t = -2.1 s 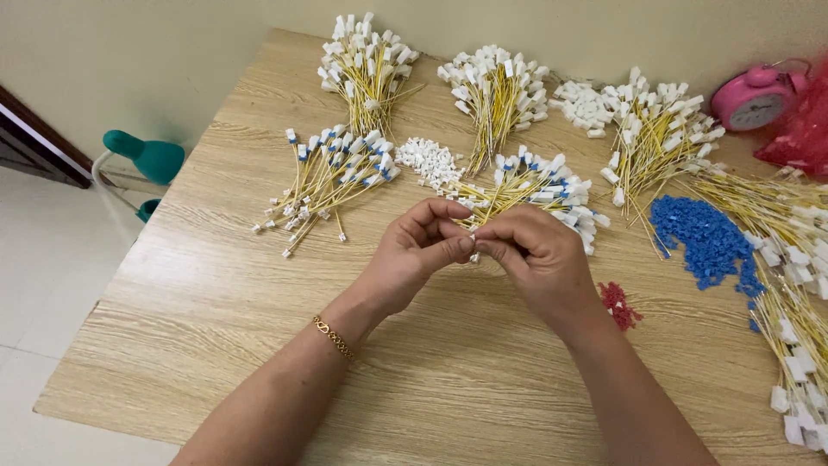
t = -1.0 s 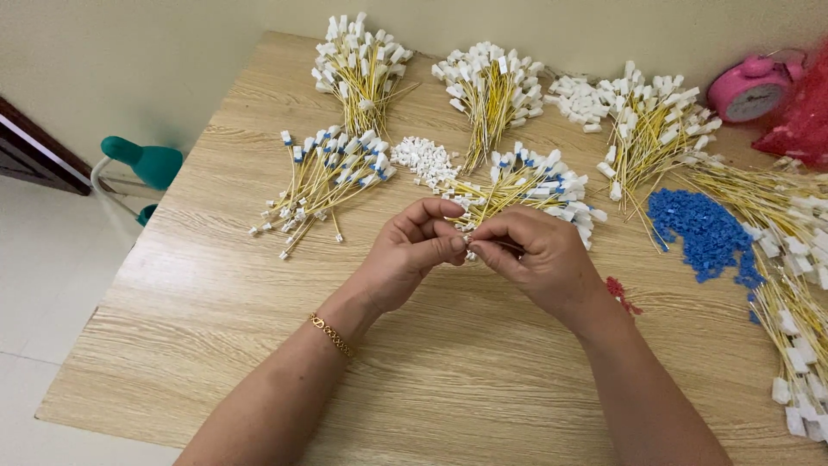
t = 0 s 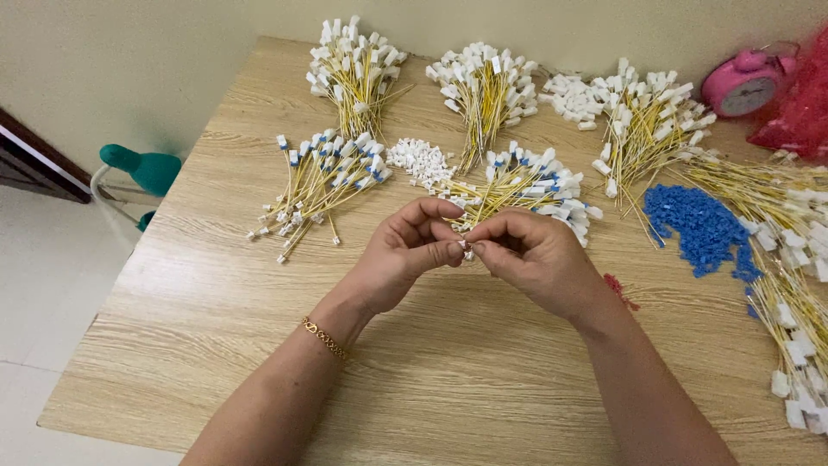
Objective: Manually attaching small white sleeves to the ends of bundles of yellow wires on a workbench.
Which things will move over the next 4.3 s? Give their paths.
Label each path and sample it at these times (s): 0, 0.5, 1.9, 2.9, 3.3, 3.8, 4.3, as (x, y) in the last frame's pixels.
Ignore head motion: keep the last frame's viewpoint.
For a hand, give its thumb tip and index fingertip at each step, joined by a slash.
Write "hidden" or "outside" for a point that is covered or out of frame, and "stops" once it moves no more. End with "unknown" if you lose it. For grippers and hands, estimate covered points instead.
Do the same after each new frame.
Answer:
yellow wire with white connectors: (464, 243) (462, 222) hidden hidden hidden hidden hidden
yellow wire with white connectors: hidden hidden hidden (468, 218) (439, 204) (438, 210) (441, 213)
left hand: (454, 246)/(458, 213) (428, 219)/(428, 195) (449, 242)/(440, 235) (437, 214)/(443, 209) (428, 208)/(430, 189) (431, 214)/(432, 195) (435, 218)/(438, 196)
right hand: (481, 249)/(472, 243) (493, 230)/(491, 217) (644, 270)/(652, 267) (618, 249)/(612, 236) (450, 214)/(446, 203) (447, 219)/(446, 209) (447, 224)/(449, 218)

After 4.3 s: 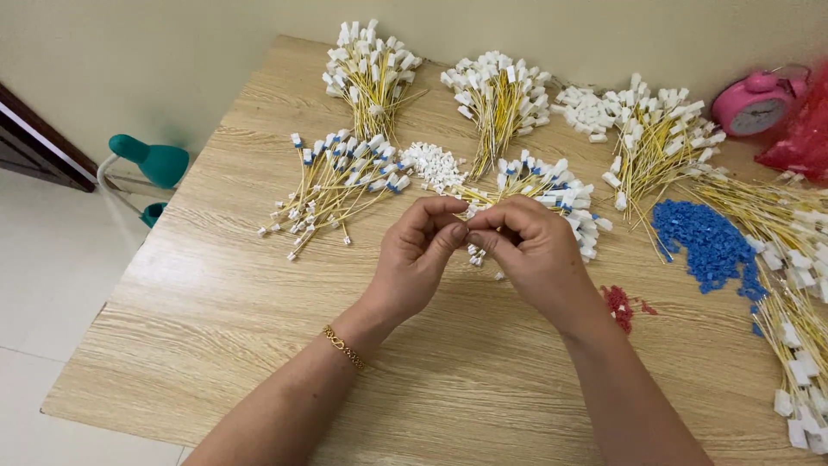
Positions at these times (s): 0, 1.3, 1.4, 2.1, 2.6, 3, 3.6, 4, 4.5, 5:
yellow wire with white connectors: (466, 225) (332, 157) hidden hidden hidden hidden hidden hidden hidden hidden
yellow wire with white connectors: hidden hidden hidden (514, 264) (509, 252) (488, 240) (501, 249) stops
left hand: (459, 229)/(464, 208) (317, 162)/(314, 158) (315, 170)/(316, 161) (514, 282)/(504, 259) (479, 236)/(480, 229) (465, 230)/(471, 220) (470, 233)/(477, 227) (458, 222)/(468, 214) stops
right hand: (472, 237)/(474, 231) (675, 295)/(676, 286) (667, 296)/(671, 287) (642, 288)/(649, 287) (559, 252)/(553, 244) (500, 239)/(497, 230) (508, 234)/(499, 226) (515, 232)/(504, 224) (505, 245)/(499, 233) (513, 238)/(508, 232)

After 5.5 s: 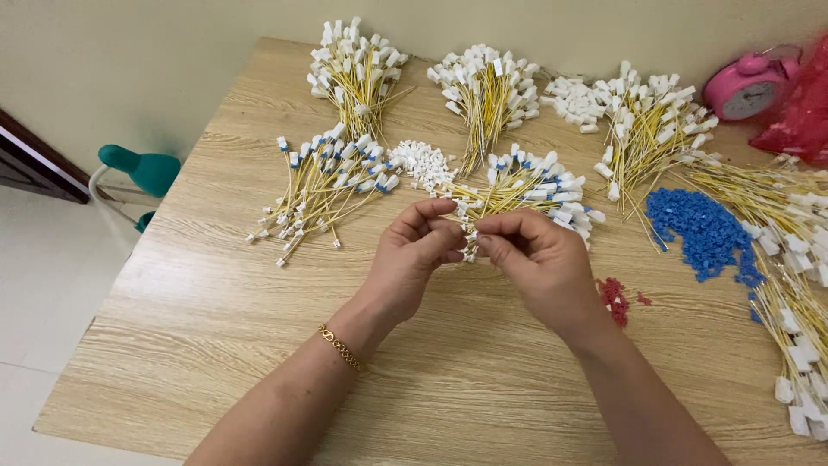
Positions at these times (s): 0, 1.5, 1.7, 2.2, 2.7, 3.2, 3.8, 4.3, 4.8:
yellow wire with white connectors: (474, 234) (481, 243) (494, 251) (326, 140) hidden hidden hidden hidden hidden
yellow wire with white connectors: hidden hidden hidden hidden hidden hidden (495, 245) (477, 232) (477, 240)
left hand: (452, 227)/(451, 208) (473, 246)/(476, 218) (463, 232)/(466, 198) (301, 162)/(309, 154) (402, 203)/(402, 192) (478, 245)/(472, 225) (487, 225)/(478, 218) (445, 199)/(444, 187) (451, 213)/(457, 212)
right hand: (487, 243)/(480, 228) (491, 245)/(485, 238) (500, 236)/(496, 222) (662, 276)/(664, 268) (636, 288)/(644, 290) (650, 266)/(660, 266) (611, 268)/(609, 255) (481, 221)/(478, 208) (481, 221)/(477, 210)

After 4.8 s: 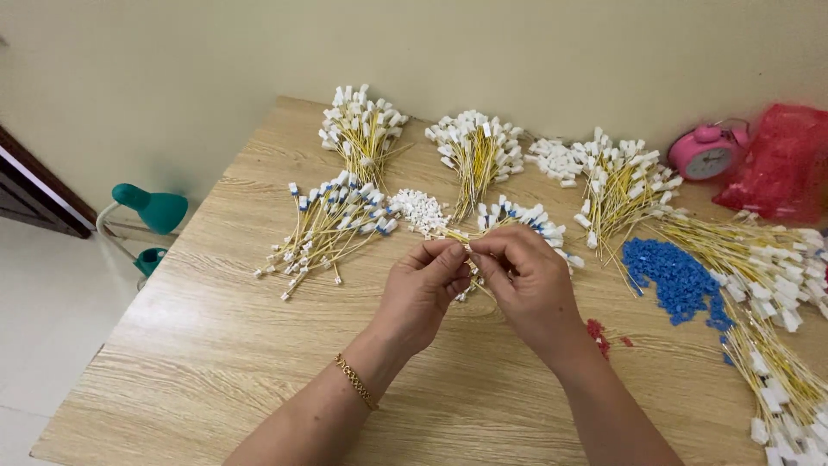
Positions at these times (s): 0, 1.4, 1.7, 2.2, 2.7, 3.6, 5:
yellow wire with white connectors: (476, 274) (478, 259) (417, 211) (327, 195) hidden hidden hidden
yellow wire with white connectors: hidden hidden hidden hidden hidden (477, 241) (480, 274)
left hand: (453, 249)/(458, 249) (468, 258)/(469, 236) (408, 210)/(407, 197) (309, 205)/(305, 201) (480, 261)/(477, 242) (451, 241)/(453, 229) (459, 251)/(459, 230)
right hand: (480, 256)/(477, 247) (486, 265)/(482, 257) (512, 246)/(513, 222) (632, 331)/(635, 321) (618, 326)/(619, 315) (598, 286)/(599, 277) (474, 254)/(475, 246)

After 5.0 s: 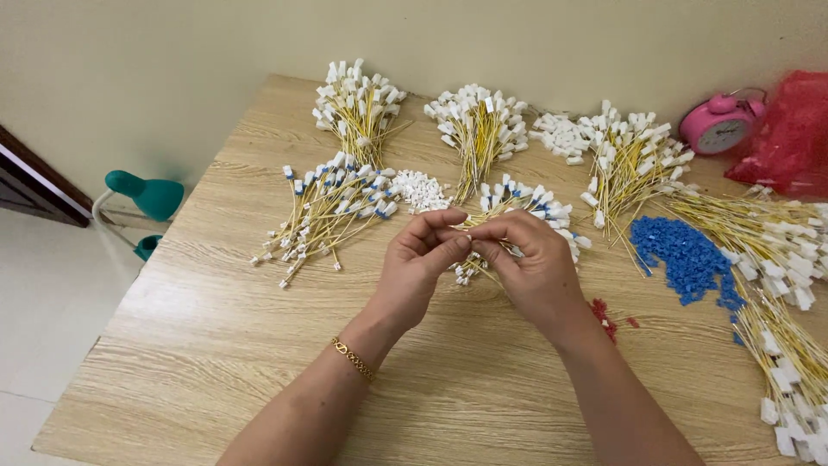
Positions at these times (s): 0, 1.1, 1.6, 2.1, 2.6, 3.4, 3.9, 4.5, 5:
yellow wire with white connectors: (481, 263) (482, 264) (319, 157) hidden hidden hidden hidden hidden hidden
yellow wire with white connectors: hidden hidden hidden hidden (489, 222) (481, 234) (480, 254) (480, 264) (485, 262)
left hand: (459, 239)/(460, 217) (466, 244)/(472, 218) (299, 162)/(300, 150) (471, 229)/(466, 217) (477, 218)/(474, 212) (455, 238)/(457, 230) (447, 231)/(450, 222) (442, 231)/(449, 221) (457, 239)/(453, 222)
right hand: (475, 243)/(476, 234) (481, 249)/(475, 238) (611, 279)/(611, 259) (612, 299)/(612, 296) (624, 293)/(623, 286) (607, 285)/(612, 287) (525, 245)/(521, 244) (488, 242)/(483, 232) (486, 243)/(482, 235)

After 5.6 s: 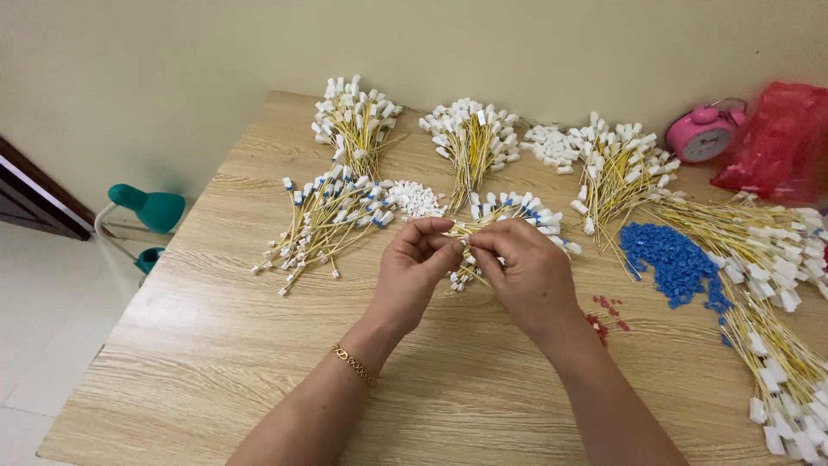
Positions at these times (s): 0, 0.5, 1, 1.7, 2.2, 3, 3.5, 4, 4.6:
yellow wire with white connectors: (471, 259) (471, 261) (470, 263) (471, 261) (484, 279) (345, 180) hidden hidden hidden
left hand: (454, 246)/(449, 227) (451, 248)/(450, 228) (451, 247)/(450, 227) (456, 253)/(455, 232) (452, 250)/(452, 227) (329, 180)/(328, 169) (411, 226)/(406, 213) (467, 267)/(460, 262) (463, 261)/(457, 254)
right hand: (472, 251)/(471, 238) (467, 259)/(465, 245) (468, 257)/(466, 247) (472, 259)/(473, 249) (474, 258)/(466, 249) (549, 246)/(552, 218) (624, 309)/(627, 302) (577, 306)/(582, 304) (583, 291)/(590, 292)

